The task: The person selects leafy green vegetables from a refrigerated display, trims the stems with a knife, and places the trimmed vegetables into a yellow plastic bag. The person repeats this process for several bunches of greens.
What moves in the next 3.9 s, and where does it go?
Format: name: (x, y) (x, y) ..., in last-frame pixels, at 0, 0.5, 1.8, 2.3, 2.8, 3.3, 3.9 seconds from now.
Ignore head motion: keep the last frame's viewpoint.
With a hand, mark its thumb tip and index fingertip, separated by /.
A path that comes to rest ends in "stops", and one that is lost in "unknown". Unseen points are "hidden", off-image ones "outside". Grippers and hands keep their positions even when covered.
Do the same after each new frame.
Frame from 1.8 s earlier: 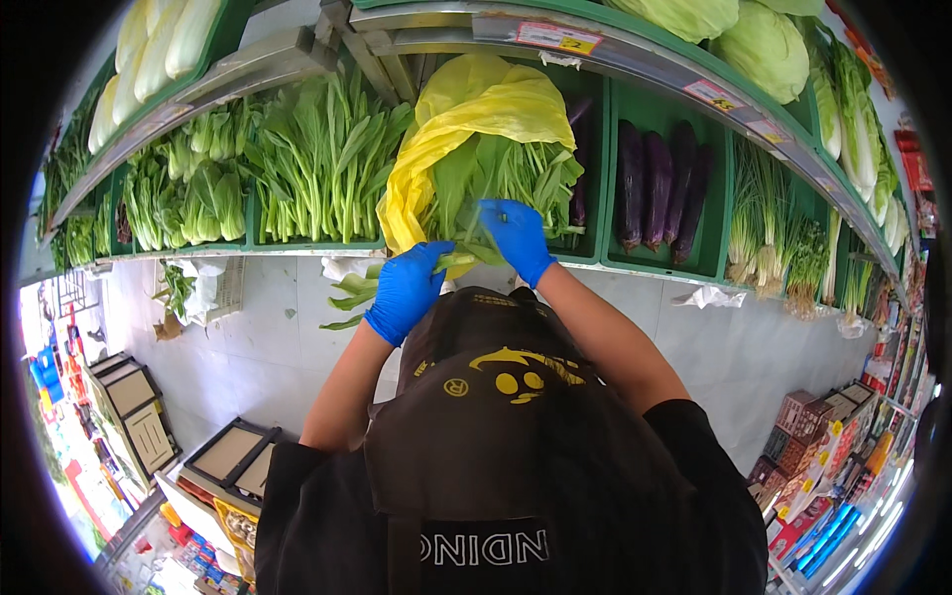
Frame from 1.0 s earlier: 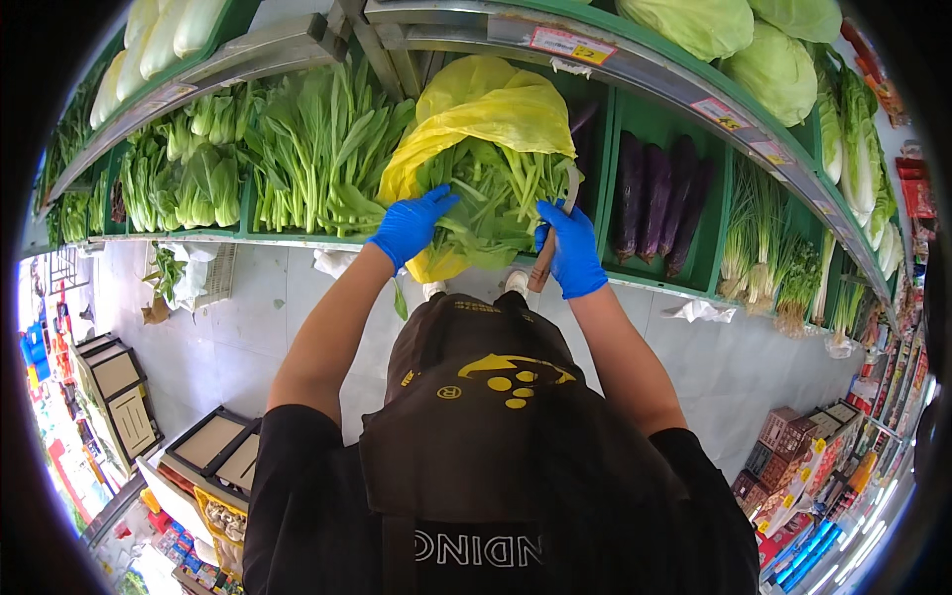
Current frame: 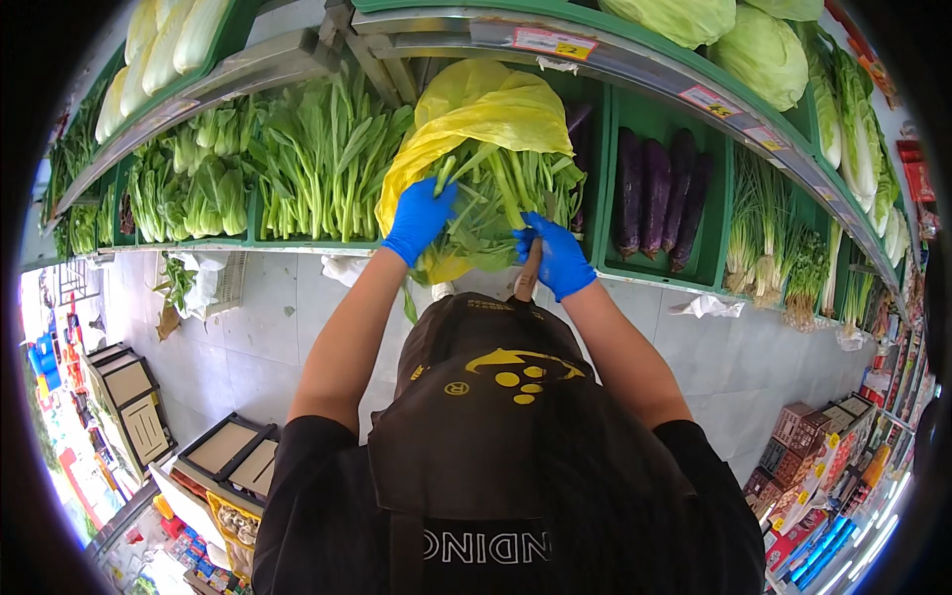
curved knife with wooden handle: (534, 253) (556, 252) (506, 211) (537, 201) (513, 191) (507, 213) (551, 191)
bunch of leafy green stalks: (431, 216) (477, 212) (453, 245) (431, 243) (436, 275) (439, 272) (442, 266)
left hand: (456, 189)/(452, 186) (514, 225)/(544, 206) (495, 219)/(484, 208) (456, 192)/(459, 187) (487, 235)/(486, 215) (487, 214)/(496, 222) (486, 204)/(489, 195)
right hand: (532, 211)/(517, 216) (558, 219)/(543, 222) (513, 222)/(512, 215) (520, 205)/(519, 189) (479, 207)/(473, 201) (521, 214)/(511, 204) (529, 198)/(524, 181)

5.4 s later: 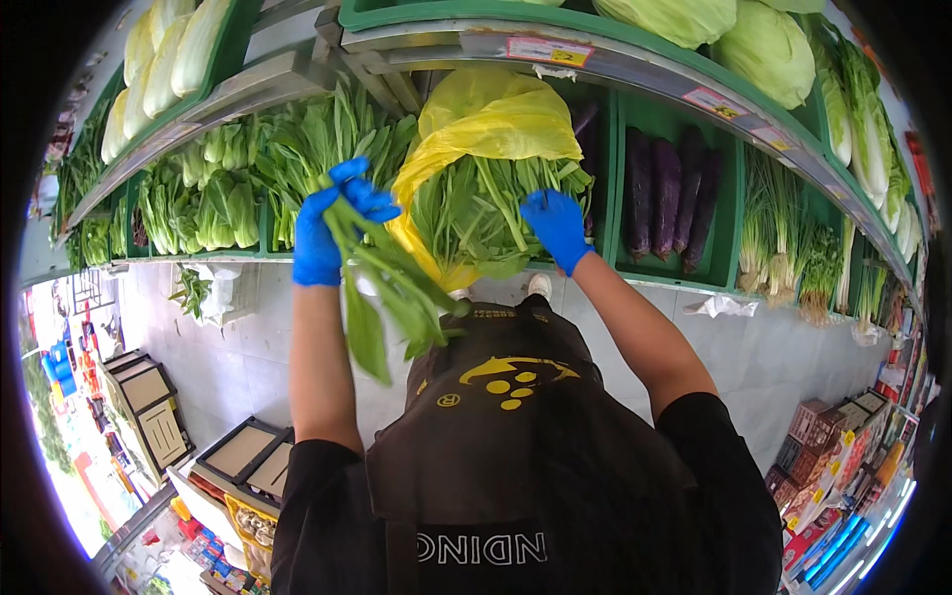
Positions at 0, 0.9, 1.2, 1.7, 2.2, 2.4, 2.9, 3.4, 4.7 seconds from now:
curved knife with wooden handle: hidden (655, 287) (620, 272) (537, 195) (498, 207) (506, 210) hidden hidden (446, 202)
bunch of leafy green stalks: (384, 271) (360, 259) (465, 231) (451, 259) (438, 264) (451, 264) (424, 267) (349, 234) (356, 158)
left hand: (325, 193)/(361, 167) (418, 221)/(429, 200) (539, 264)/(566, 243) (487, 225)/(487, 195) (485, 215)/(472, 197) (505, 217)/(491, 203) (473, 231)/(465, 212) (459, 319)/(466, 306) (375, 174)/(341, 142)
right hand: (518, 209)/(529, 203) (643, 276)/(633, 277) (590, 285)/(580, 277) (506, 206)/(512, 206) (511, 207)/(506, 199) (514, 219)/(511, 215) (547, 222)/(545, 221) (384, 226)/(359, 247) (421, 205)/(434, 189)

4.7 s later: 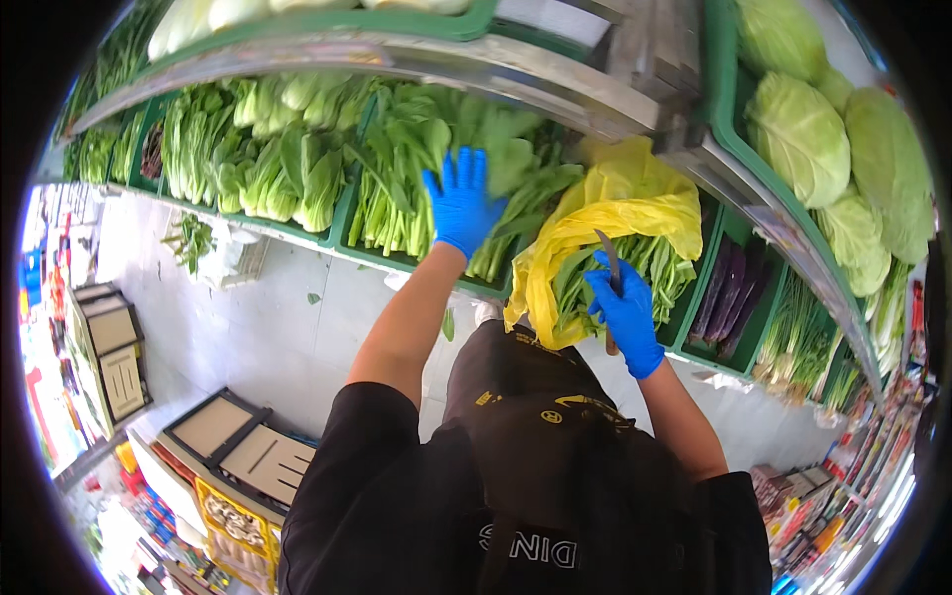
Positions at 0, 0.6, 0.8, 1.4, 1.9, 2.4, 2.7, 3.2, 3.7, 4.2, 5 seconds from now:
curved knife with wooden handle: (614, 280) (686, 389) (679, 392) (674, 400) (665, 384) (668, 410) (664, 377) (646, 357) (653, 349) (675, 362) (670, 354)
bunch of leafy green stalks: (483, 171) (493, 176) (477, 180) (481, 196) stops
left hand: (504, 199)/(482, 150) (523, 236)/(544, 209) (495, 199)/(511, 178) (513, 208)/(534, 184) (519, 186)/(484, 125) (512, 180)/(492, 125) (548, 295)/(541, 271) (549, 302)/(541, 292) (560, 299)/(551, 299) (615, 258)/(592, 254) (613, 375)/(617, 365)
right hand: (594, 275)/(597, 257) (676, 379)/(677, 365) (671, 384)/(670, 370) (664, 394)/(663, 381) (654, 380)/(651, 369) (659, 403)/(657, 392) (654, 377)/(650, 365) (637, 360)/(629, 349) (644, 356)/(635, 345) (665, 359)/(654, 351) (670, 342)/(653, 331)

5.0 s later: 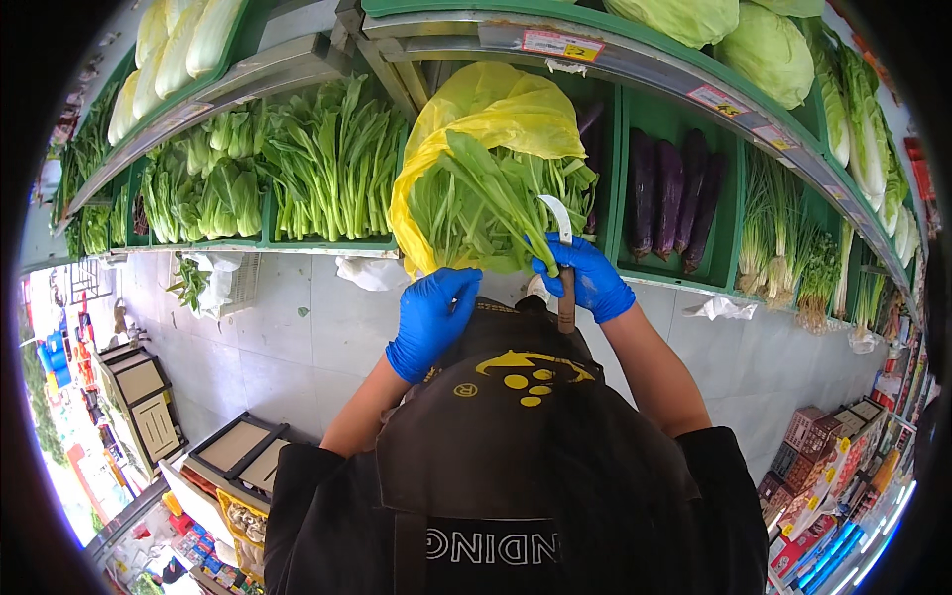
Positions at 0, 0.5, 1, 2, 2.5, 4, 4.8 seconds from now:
curved knife with wooden handle: (565, 260) (562, 260) (548, 255) (557, 243) (517, 249) (578, 200) (567, 262)
bunch of leafy green stalks: (503, 201) (493, 203) (500, 188) (478, 258) (478, 270) (438, 262) (512, 275)
left hand: (475, 289)/(477, 276) (503, 276)/(517, 258) (513, 243)/(508, 244) (512, 258)/(518, 226) (508, 259)/(509, 240) (466, 254)/(459, 242) (538, 259)/(565, 238)
right hand: (556, 245)/(537, 239) (547, 246)/(530, 239) (516, 254)/(523, 229) (532, 247)/(533, 221) (525, 259)/(522, 231) (555, 164)/(546, 174) (555, 228)/(536, 238)

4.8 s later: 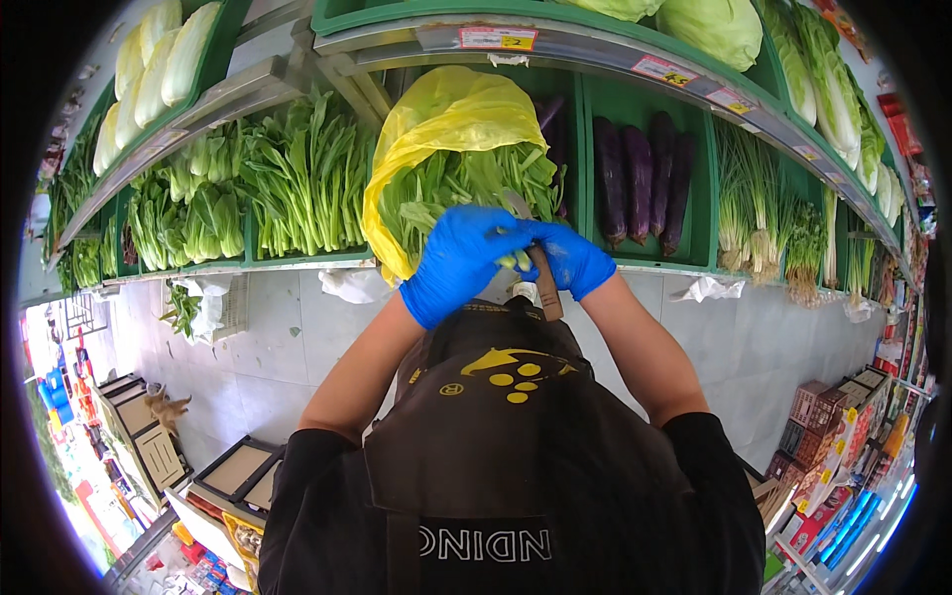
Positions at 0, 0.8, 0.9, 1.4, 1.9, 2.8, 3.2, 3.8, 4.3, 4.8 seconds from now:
curved knife with wooden handle: (535, 253) (477, 218) (481, 218) hidden hidden (570, 249) (590, 239) (566, 253) (527, 235) (486, 198)
bunch of leafy green stalks: (476, 268) (433, 264) (433, 264) (389, 283) (367, 311) (480, 267) (435, 241) (456, 218) (441, 246) (440, 270)
left hand: (501, 250)/(525, 226) (470, 227)/(455, 220) (466, 226)/(451, 217) (390, 228)/(391, 225) (374, 278)/(372, 276) (533, 230)/(530, 225) (465, 194)/(461, 190) (494, 271)/(533, 241) (465, 220)/(470, 196) (466, 216)/(469, 201)
right hand: (520, 221)/(503, 233) (483, 224)/(480, 215) (491, 220)/(490, 212) (539, 217)/(540, 212) (509, 199)/(518, 197) (566, 220)/(537, 222) (587, 212)/(567, 216) (558, 238)/(529, 230) (507, 215)/(489, 225) (496, 204)/(491, 198)

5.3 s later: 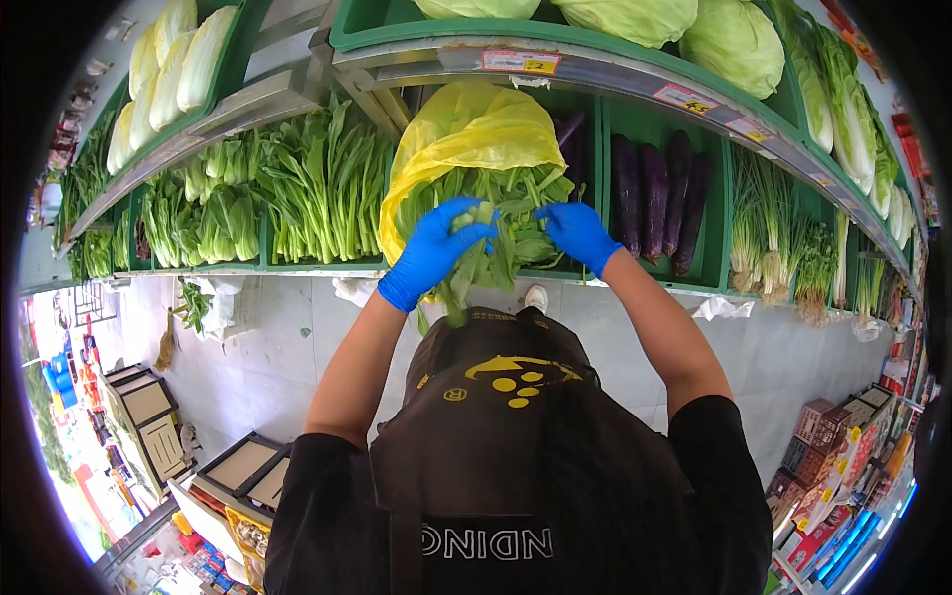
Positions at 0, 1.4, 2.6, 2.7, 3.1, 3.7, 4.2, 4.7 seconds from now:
curved knife with wooden handle: hidden (532, 257) (535, 287) (532, 278) (525, 284) (539, 297) (603, 298) (603, 245)
bunch of leafy green stalks: (461, 260) (280, 293) (297, 197) (294, 202) (291, 200) (305, 195) stops
left hand: (489, 233)/(487, 213) (345, 290)/(346, 273) (315, 223)/(282, 218) (323, 227)/(298, 221) (328, 220)/(300, 207) (354, 201)/(312, 178) (328, 208)/(285, 195) (450, 277)/(447, 255)
right hand: (544, 223)/(535, 214) (507, 251)/(512, 258) (515, 274)/(518, 278) (510, 266)/(513, 270) (507, 271)/(509, 273) (520, 284)/(519, 289) (586, 279)/(586, 276) (588, 231)/(587, 229)

